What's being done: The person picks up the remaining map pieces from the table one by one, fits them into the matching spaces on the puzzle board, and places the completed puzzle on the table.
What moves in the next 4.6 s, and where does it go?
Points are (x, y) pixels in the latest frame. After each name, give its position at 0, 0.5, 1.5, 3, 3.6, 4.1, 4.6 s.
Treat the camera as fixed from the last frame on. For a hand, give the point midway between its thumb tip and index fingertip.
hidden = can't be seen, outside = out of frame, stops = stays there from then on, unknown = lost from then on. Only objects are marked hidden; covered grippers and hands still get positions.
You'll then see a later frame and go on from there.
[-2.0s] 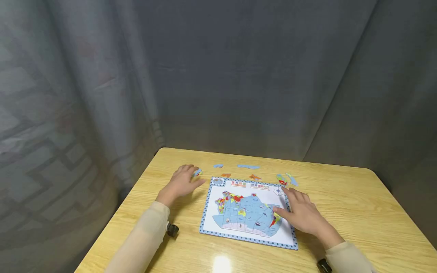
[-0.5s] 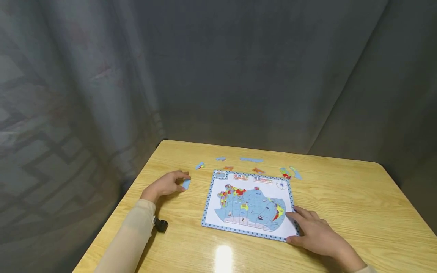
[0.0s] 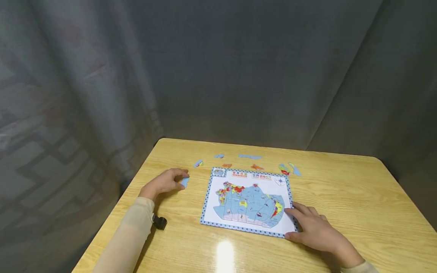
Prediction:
plain light blue ocean puzzle piece: (184, 182) (186, 182) (214, 195) (215, 194) (216, 197) stops
left hand: (188, 184) (190, 185) (218, 199) (221, 197) (209, 169) (203, 164) (202, 161)

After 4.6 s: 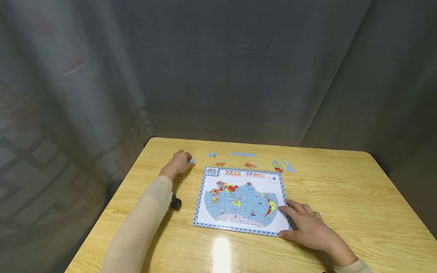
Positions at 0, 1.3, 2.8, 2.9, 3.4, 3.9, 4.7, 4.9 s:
blue puzzle piece with yellow-green land: (192, 161) (192, 160) (193, 168) (193, 168) (197, 171) (200, 173) (202, 176) (202, 176)
left hand: (194, 161) (196, 161) (198, 164) (198, 164) (202, 167) (204, 170) stops

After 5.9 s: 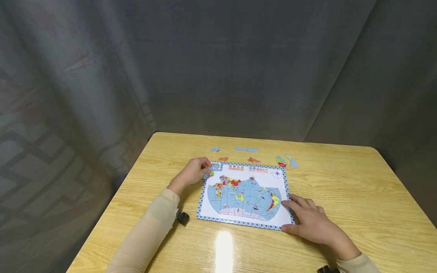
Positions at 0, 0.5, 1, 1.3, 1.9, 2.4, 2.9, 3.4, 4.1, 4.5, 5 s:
blue puzzle piece with yellow-green land: (208, 174) (209, 175) (211, 177) (212, 179) stops
left hand: (213, 170) (214, 172) (216, 174) (218, 175) (219, 177) (220, 178) (220, 179) (220, 180) (222, 176) (223, 169) (227, 162)

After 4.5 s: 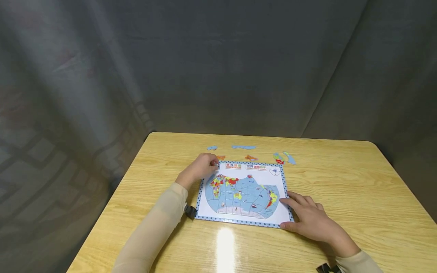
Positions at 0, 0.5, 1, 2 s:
left hand: (220, 168) (224, 160) stops

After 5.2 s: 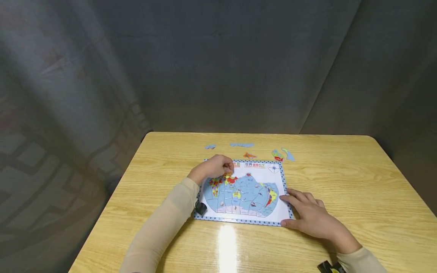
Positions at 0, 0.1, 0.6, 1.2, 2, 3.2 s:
left hand: (233, 173) (233, 173) (235, 174) (235, 175) (225, 158) (217, 146)

